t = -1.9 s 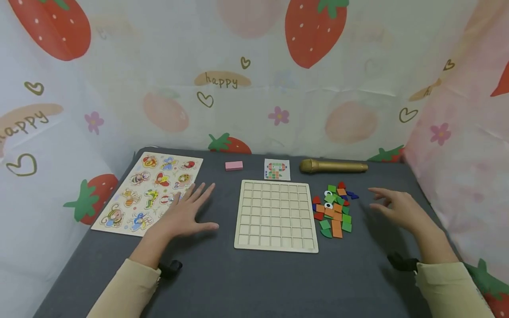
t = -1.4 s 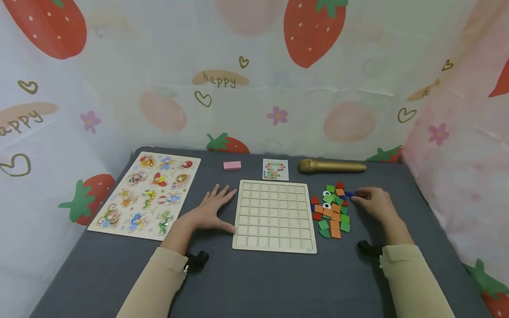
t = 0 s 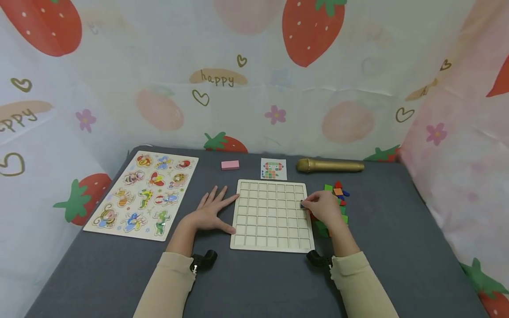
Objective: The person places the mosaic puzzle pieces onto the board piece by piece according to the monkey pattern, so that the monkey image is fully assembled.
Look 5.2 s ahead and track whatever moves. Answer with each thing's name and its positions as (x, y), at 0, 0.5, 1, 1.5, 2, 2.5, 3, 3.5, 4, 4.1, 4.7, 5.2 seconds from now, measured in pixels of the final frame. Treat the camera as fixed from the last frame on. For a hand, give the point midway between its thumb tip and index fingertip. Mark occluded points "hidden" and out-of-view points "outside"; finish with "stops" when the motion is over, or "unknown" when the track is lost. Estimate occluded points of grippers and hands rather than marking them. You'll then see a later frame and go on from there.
orange square tile: (335, 208) (335, 208) (334, 208) (334, 207) (334, 207) (327, 200) (305, 199) (293, 201) (291, 205) stops
right hand: (297, 200) (292, 201) (294, 198) (318, 194) (325, 203) (321, 198) (301, 195) (289, 195) (289, 195) (293, 194) (306, 207) (308, 212)

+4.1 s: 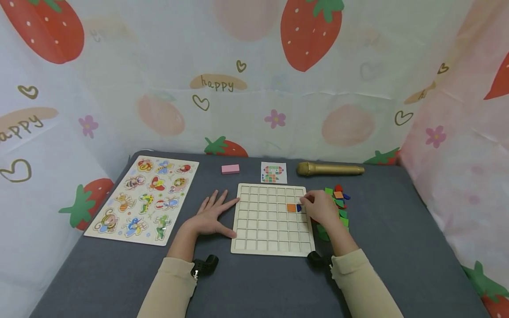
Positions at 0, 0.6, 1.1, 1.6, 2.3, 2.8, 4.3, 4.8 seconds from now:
red quarter-circle tile: (316, 219) (316, 219) (317, 217) (313, 204) (299, 195) (291, 197) stops
right hand: (293, 197) (306, 210) (309, 215) (305, 203) (293, 193) (286, 193) (328, 185) (326, 184)

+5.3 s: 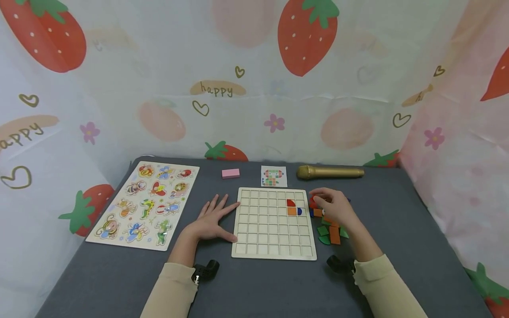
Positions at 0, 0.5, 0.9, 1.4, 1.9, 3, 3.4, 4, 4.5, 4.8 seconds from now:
red quarter-circle tile: (313, 199) (296, 217) (292, 219) stops
dark green square tile: hidden (345, 233) (345, 233) (345, 233) hidden (344, 232) (345, 231) (314, 214) (291, 215) (284, 216)
right hand: (305, 194) (291, 210) (286, 213) (290, 212) (313, 207) (336, 228) (336, 228) (309, 209) (286, 209) (279, 209)

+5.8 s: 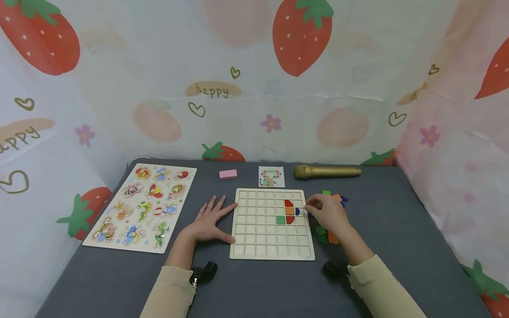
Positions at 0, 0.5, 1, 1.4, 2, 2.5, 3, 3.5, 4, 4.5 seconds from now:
round white eye tile: hidden hidden hidden hidden hidden (324, 215) (325, 209) (308, 202) (289, 205) (281, 209)
right hand: (299, 202) (314, 206) (314, 207) (314, 208) (314, 210) (316, 212) (317, 207) (301, 198) (284, 201) (276, 204)

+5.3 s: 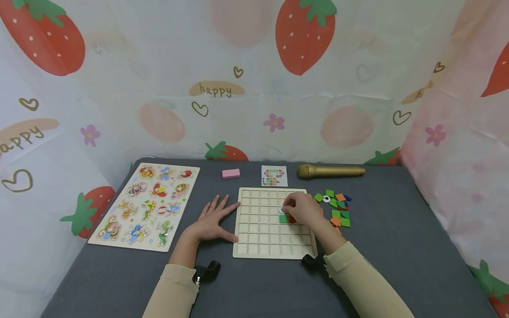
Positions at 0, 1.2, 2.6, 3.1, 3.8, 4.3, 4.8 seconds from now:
light green square tile: (318, 198) (319, 196) (282, 201) stops
right hand: (278, 205) (311, 192) (276, 196) (289, 186) (320, 184) (322, 190) (321, 184)

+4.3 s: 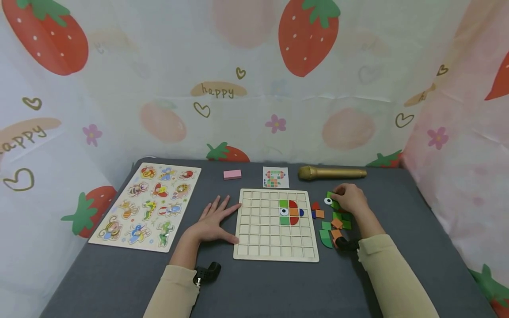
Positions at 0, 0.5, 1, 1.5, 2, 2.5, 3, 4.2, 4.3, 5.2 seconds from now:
light green square tile: (331, 195) (329, 187) (314, 190) (294, 199) (278, 201) (274, 203) stops
right hand: (324, 191) (322, 185) (309, 189) (290, 194) (274, 194) (270, 197) (278, 195) (319, 200) (320, 200) (324, 201)

